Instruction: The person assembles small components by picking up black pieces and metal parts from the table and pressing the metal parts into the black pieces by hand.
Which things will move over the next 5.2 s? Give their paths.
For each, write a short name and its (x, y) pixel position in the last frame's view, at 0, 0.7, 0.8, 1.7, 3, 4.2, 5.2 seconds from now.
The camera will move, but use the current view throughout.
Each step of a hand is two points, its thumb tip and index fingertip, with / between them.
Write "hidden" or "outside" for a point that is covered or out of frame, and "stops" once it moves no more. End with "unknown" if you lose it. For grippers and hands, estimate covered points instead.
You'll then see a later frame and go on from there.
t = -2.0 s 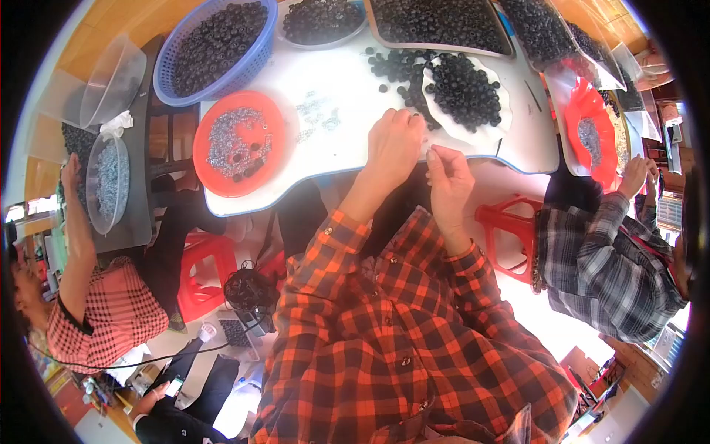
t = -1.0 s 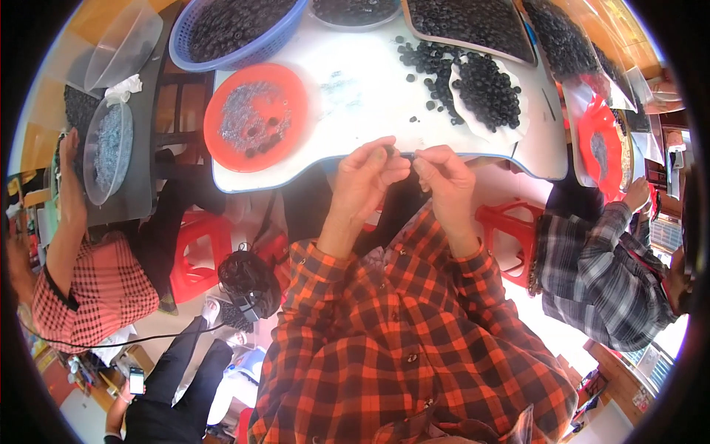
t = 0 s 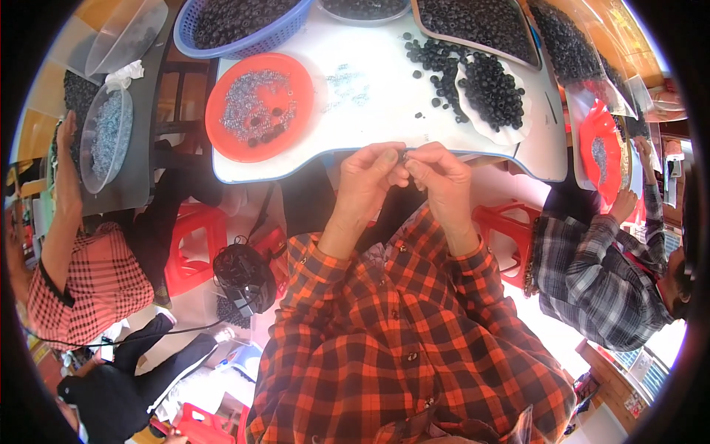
round black cap: (401, 157) (400, 162) (401, 164) (397, 167) (387, 163) (387, 163) hidden
small black insert: (419, 114) (419, 114) (419, 114) (419, 115) (393, 161) (388, 165) hidden
left hand: (389, 153)/(400, 144) (389, 158)/(400, 151) (393, 160)/(402, 155) (386, 162)/(396, 159) (374, 161)/(389, 153) (378, 160)/(386, 152) (386, 166)/(386, 160)
right hand: (412, 163)/(411, 156) (412, 161)/(409, 163) (411, 164)/(411, 164) (426, 118)/(425, 110) (403, 161)/(398, 154) (398, 165)/(398, 158) (394, 173)/(394, 167)

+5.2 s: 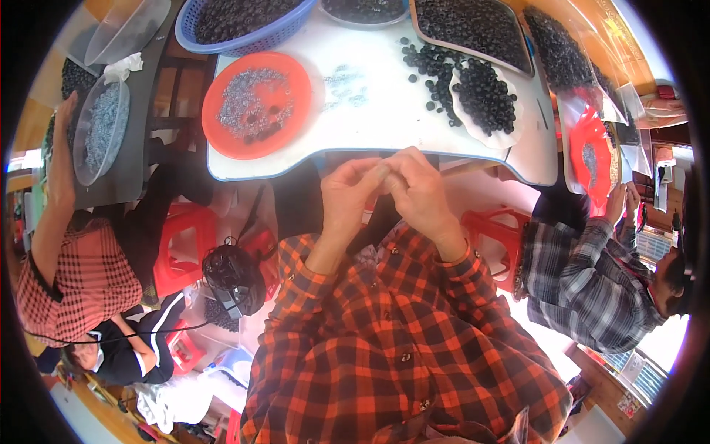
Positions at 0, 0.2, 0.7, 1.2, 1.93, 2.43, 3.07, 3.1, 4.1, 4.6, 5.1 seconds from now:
round black cap: hidden hidden hidden hidden hidden hidden hidden hidden (428, 106) (409, 121) (387, 140)
left hand: (380, 167)/(379, 161) (379, 167)/(380, 160) (361, 162)/(376, 154) (362, 159)/(373, 154) (393, 181)/(388, 164) (384, 175)/(383, 160) (373, 159)/(379, 146) (368, 153)/(374, 140) (412, 97)/(409, 93) (422, 113)/(415, 106) (376, 136)/(385, 127)
right hand: (387, 173)/(388, 168) (390, 173)/(388, 168) (398, 167)/(397, 154) (387, 170)/(383, 158) (399, 173)/(394, 160) (398, 169)/(392, 161) (385, 165)/(383, 158) (387, 164)/(385, 157) (435, 151)/(436, 146) (432, 151)/(433, 146) (413, 157)/(414, 151)

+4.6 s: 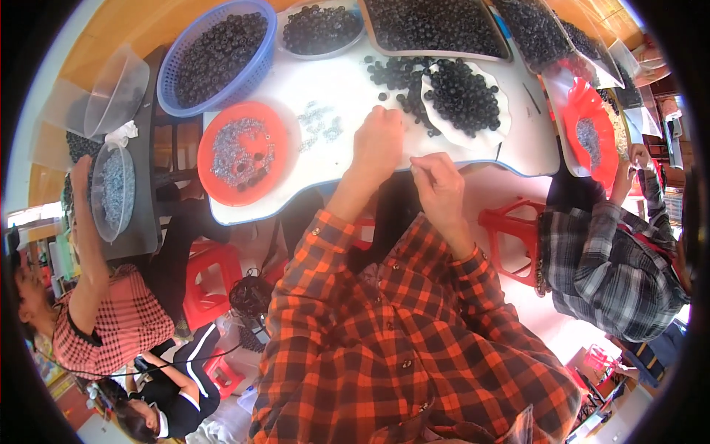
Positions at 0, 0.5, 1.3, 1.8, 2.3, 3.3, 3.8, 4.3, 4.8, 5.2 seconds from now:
round black cap: (386, 142) (366, 166) (369, 192) hidden hidden hidden hidden (362, 189) stops
left hand: (403, 128)/(395, 122) (354, 164)/(363, 152) (365, 185)/(372, 183) (366, 191)/(370, 191) (343, 182)/(348, 180) (352, 185)/(359, 181) (353, 186)/(362, 178) (351, 187)/(362, 179) (354, 190)/(364, 182) (359, 191)/(367, 182)
right hand: (416, 166)/(416, 161) (395, 177)/(394, 171) (375, 195)/(378, 186) (372, 202)/(382, 197) (378, 185)/(389, 179) (418, 155)/(417, 147) (411, 158)/(410, 151) (385, 179)/(384, 173) (376, 193)/(374, 186) (373, 194)/(375, 188)

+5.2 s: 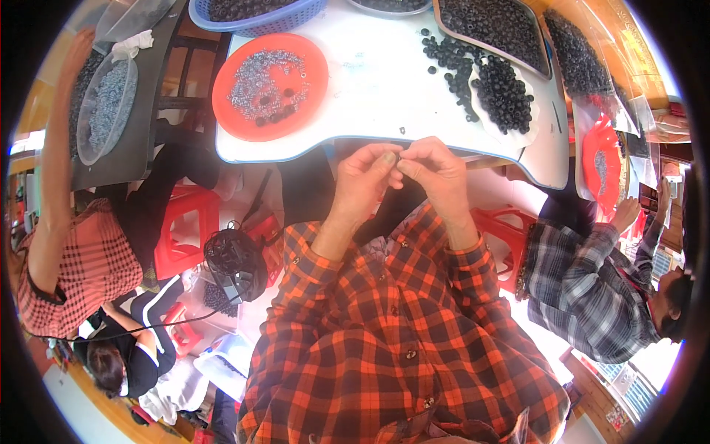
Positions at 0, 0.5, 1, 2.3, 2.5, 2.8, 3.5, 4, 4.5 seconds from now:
small black insert: (403, 130) (403, 130) (402, 130) (403, 148) (401, 150) (401, 153) (399, 156) (399, 156) hidden
right hand: (405, 161)/(409, 156) (405, 159)/(405, 157) (418, 135)/(413, 127) (409, 152)/(407, 135) (409, 154)/(411, 133) (410, 156)/(412, 133) (408, 158)/(413, 137) (407, 158)/(412, 138) (404, 162)/(408, 144)

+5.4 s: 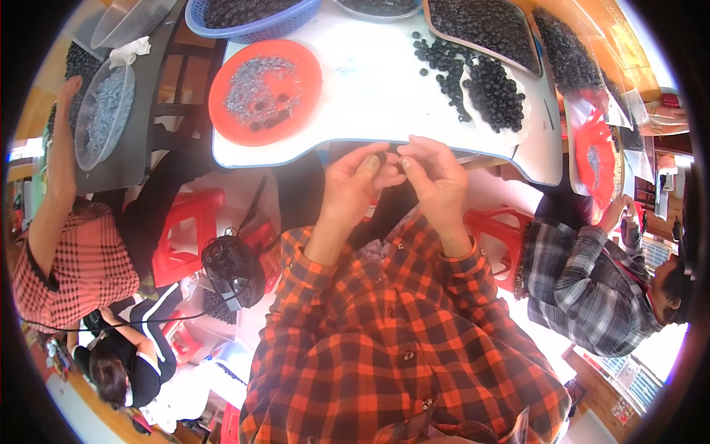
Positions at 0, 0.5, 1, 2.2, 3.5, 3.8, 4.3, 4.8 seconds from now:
round black cap: (380, 159) (372, 157) (383, 162) (258, 62) hidden hidden hidden hidden
left hand: (375, 157)/(386, 143) (365, 156)/(377, 145) (382, 165)/(381, 152) (276, 53)/(274, 48) (350, 126)/(341, 114) (355, 122)/(345, 111) (348, 121)/(341, 112) (352, 119)/(347, 110)
right hand: (406, 161)/(410, 138) (408, 157)/(411, 138) (396, 161)/(392, 155) (412, 133)/(417, 134) stops

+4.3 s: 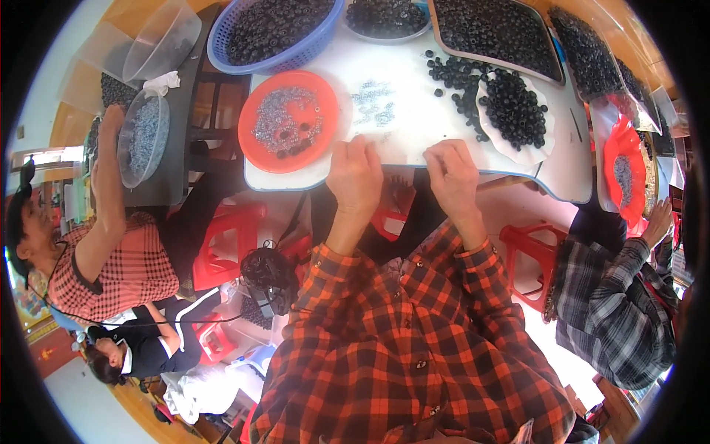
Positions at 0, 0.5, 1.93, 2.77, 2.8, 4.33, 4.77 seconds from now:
left hand: (370, 145)/(363, 136) (374, 143)/(368, 135) (406, 139)/(389, 116) (378, 156)/(373, 141) (377, 157)/(375, 141) (373, 146)/(369, 142) (391, 160)/(393, 152)
right hand: (430, 154)/(435, 154) (432, 153)/(436, 154) (430, 154)/(434, 153) (433, 155)/(434, 154) (433, 155)/(434, 153) (409, 155)/(409, 146) (402, 157)/(399, 157)

